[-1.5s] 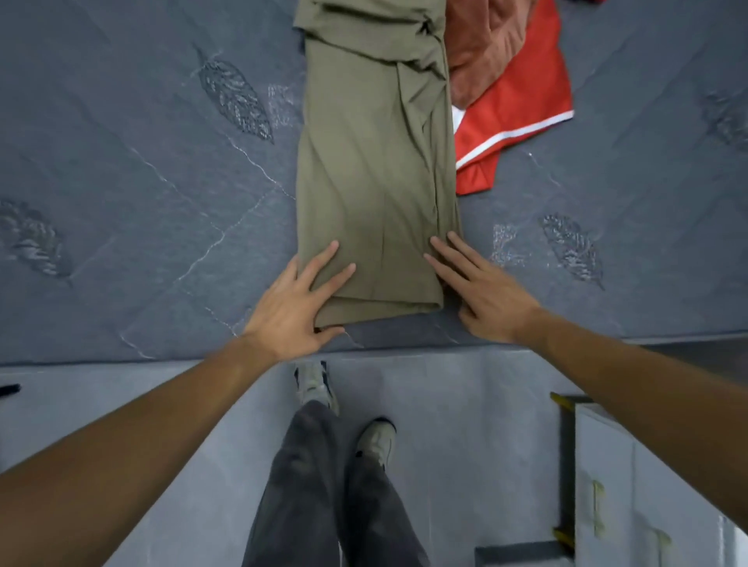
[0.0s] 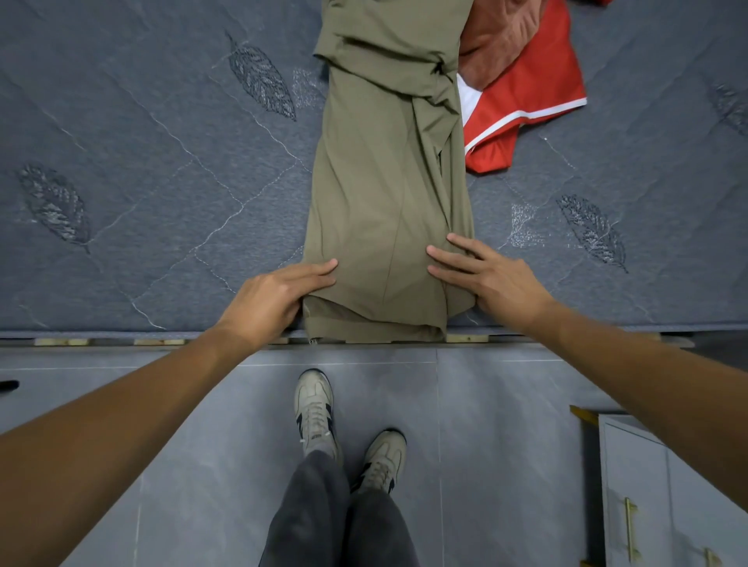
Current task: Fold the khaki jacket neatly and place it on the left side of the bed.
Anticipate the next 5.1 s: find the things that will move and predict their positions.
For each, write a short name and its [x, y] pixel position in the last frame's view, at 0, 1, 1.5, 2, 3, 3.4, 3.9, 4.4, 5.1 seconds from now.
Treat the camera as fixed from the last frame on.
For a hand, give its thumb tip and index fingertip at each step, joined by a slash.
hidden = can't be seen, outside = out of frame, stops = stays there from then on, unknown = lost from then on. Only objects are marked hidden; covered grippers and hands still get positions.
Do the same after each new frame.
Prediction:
khaki jacket: [390, 158] [396, 94] [394, 81] [397, 84] [365, 164] [379, 119] [376, 138] [367, 137] [198, 238]
left hand: [287, 297]/[334, 277] [339, 262]/[347, 245] [332, 219]/[345, 205] [332, 226]/[358, 175] [282, 271]/[294, 265] [309, 4]/outside [341, 95]/[301, 48] [342, 143]/[305, 84] [115, 256]/[77, 204]
right hand: [489, 282]/[429, 266] [420, 279]/[399, 250] [409, 227]/[397, 192] [427, 260]/[391, 212] [434, 267]/[404, 256] [464, 32]/[454, 18] [396, 128]/[422, 90] [359, 155]/[402, 118] [164, 246]/[200, 177]

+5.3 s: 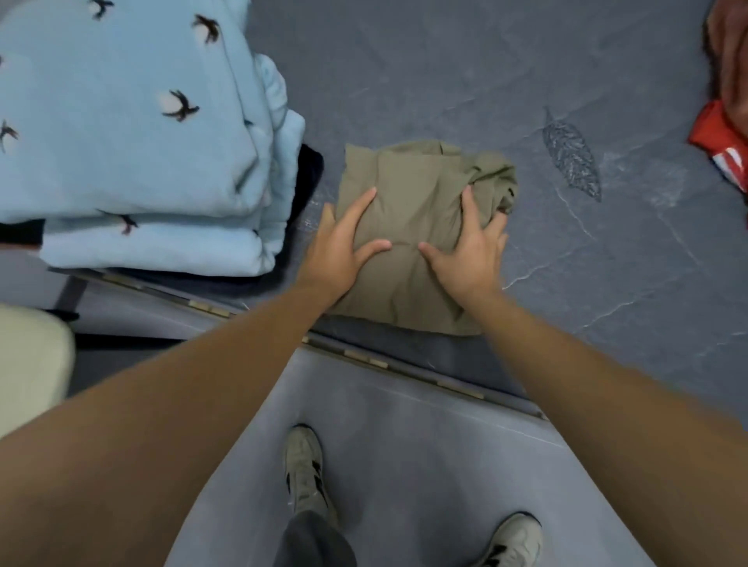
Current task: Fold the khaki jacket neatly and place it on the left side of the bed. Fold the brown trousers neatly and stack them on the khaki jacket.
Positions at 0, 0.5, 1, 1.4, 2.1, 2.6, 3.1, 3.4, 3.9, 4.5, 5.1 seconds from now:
khaki jacket: [417, 234] [411, 221] [394, 204] stops
brown fleece trousers: [730, 58] [730, 58] [730, 58] [730, 58] [738, 78] outside outside hidden hidden hidden hidden
left hand: [389, 239]/[368, 190] [397, 234]/[387, 185] [709, 229]/[663, 169] outside outside outside unknown
right hand: [418, 243]/[468, 187] [418, 238]/[436, 194] outside outside outside outside unknown

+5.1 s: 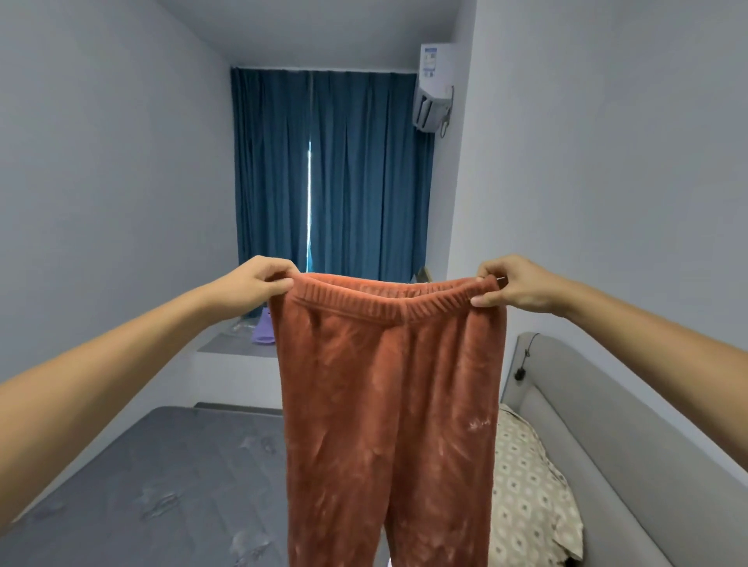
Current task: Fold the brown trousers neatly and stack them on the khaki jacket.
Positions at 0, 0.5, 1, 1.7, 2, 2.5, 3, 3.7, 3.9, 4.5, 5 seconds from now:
brown fleece trousers: [392, 415] [381, 393] [386, 402] [357, 450] [346, 447] [338, 440] [339, 477] outside outside outside outside
left hand: [294, 285]/[297, 297] [307, 250]/[274, 257] [303, 267]/[280, 270] [359, 305]/[360, 305] [376, 313]/[355, 297] [327, 282]/[325, 270] [318, 288]/[308, 269] [291, 347]/[272, 316] [314, 382]/[297, 356] [343, 498]/[339, 482] outside
right hand: [472, 305]/[486, 297] [474, 270]/[490, 267] [463, 266]/[472, 273] [378, 309]/[381, 312] [382, 285]/[363, 306] [370, 316]/[372, 302] [379, 312]/[382, 292] [426, 385]/[436, 358] [414, 407]/[423, 385] [380, 510]/[387, 493] outside

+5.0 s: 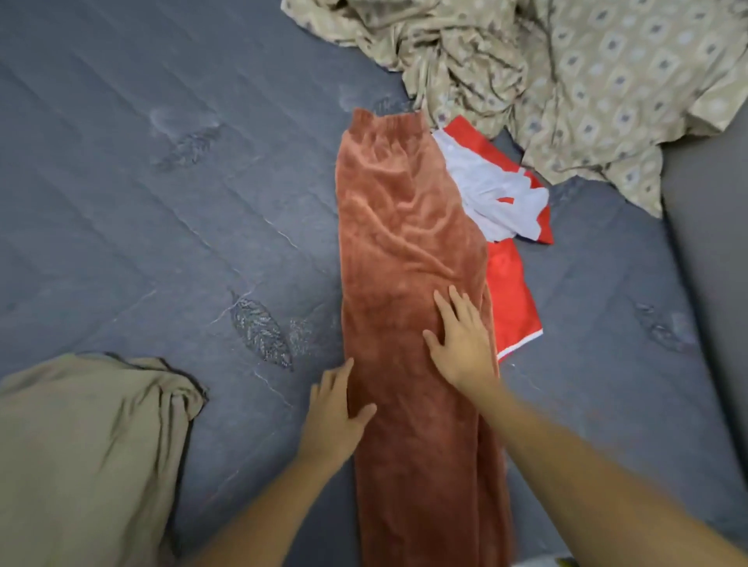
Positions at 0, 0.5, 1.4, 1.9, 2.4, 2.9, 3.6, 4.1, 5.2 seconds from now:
brown fleece trousers: [415, 339] [418, 371] [442, 436] [446, 465] [453, 468] [449, 458] [448, 489] [456, 478] [439, 341]
left hand: [375, 404]/[350, 357] [390, 490]/[373, 456] [435, 553]/[431, 539] outside outside outside outside/[451, 551] outside [422, 447]/[422, 410]
right hand: [427, 332]/[440, 294] [443, 437]/[474, 399] [467, 537]/[514, 495] outside/[485, 560] outside outside [496, 552]/[468, 548] outside [473, 428]/[477, 392]

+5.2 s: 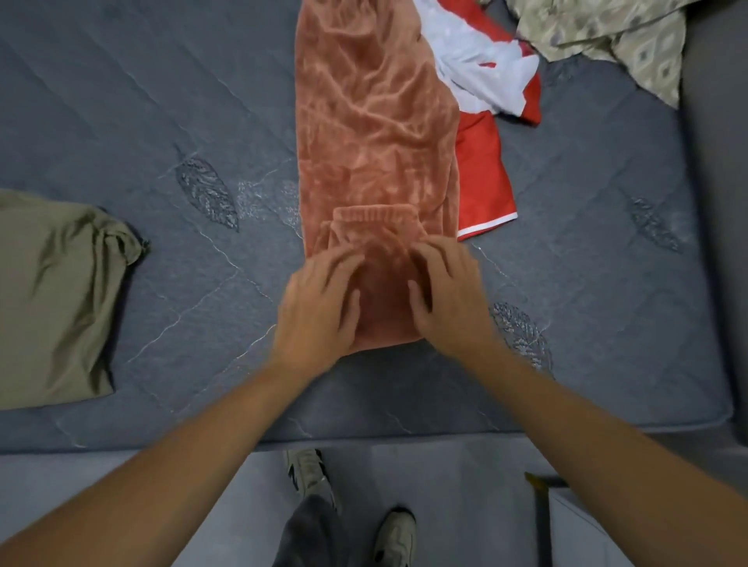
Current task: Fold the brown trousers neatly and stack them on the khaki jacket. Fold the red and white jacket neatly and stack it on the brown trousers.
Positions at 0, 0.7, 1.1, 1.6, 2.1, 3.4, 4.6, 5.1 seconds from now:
brown fleece trousers: [376, 175] [370, 189] [356, 277] [357, 243] [368, 217] [291, 211] [27, 330] [27, 330]
left hand: [354, 290]/[355, 251] [302, 373]/[343, 318] [291, 536]/[331, 471] [329, 385]/[314, 354] [305, 119]/[291, 111] [156, 133]/[90, 65] [155, 219]/[148, 170] [450, 144]/[428, 107]
right hand: [415, 281]/[420, 243] [436, 366]/[397, 321] [439, 501]/[396, 464] [425, 371]/[422, 357] [390, 126]/[399, 114] [224, 117]/[282, 42] [190, 216]/[214, 162] [479, 153]/[497, 115]

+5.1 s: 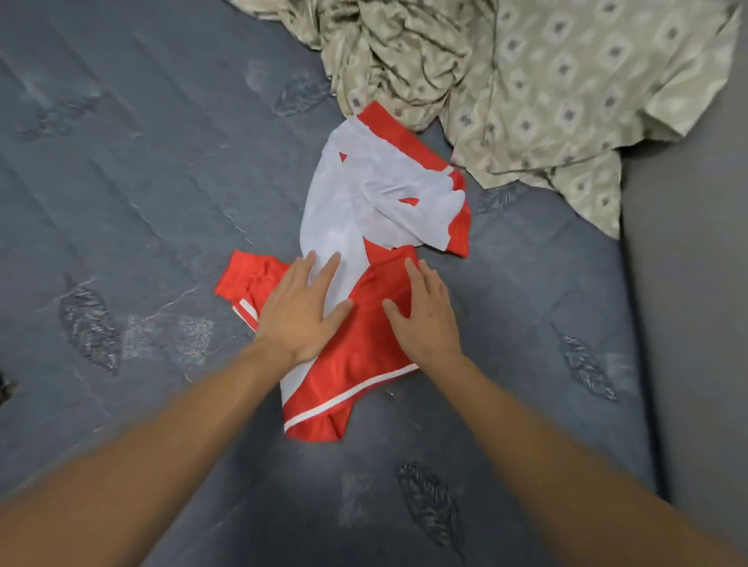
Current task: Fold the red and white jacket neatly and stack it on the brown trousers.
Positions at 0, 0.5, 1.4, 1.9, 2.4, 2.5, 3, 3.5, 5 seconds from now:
red and white jacket: [356, 263] [358, 272] [353, 323] [341, 324] hidden hidden hidden hidden hidden
left hand: [349, 299]/[333, 254] [354, 300]/[333, 252] [335, 494]/[297, 401] [237, 423]/[254, 413] unknown
right hand: [387, 301]/[411, 260] [388, 296]/[400, 262] [357, 457]/[377, 391] [370, 407]/[371, 405] unknown

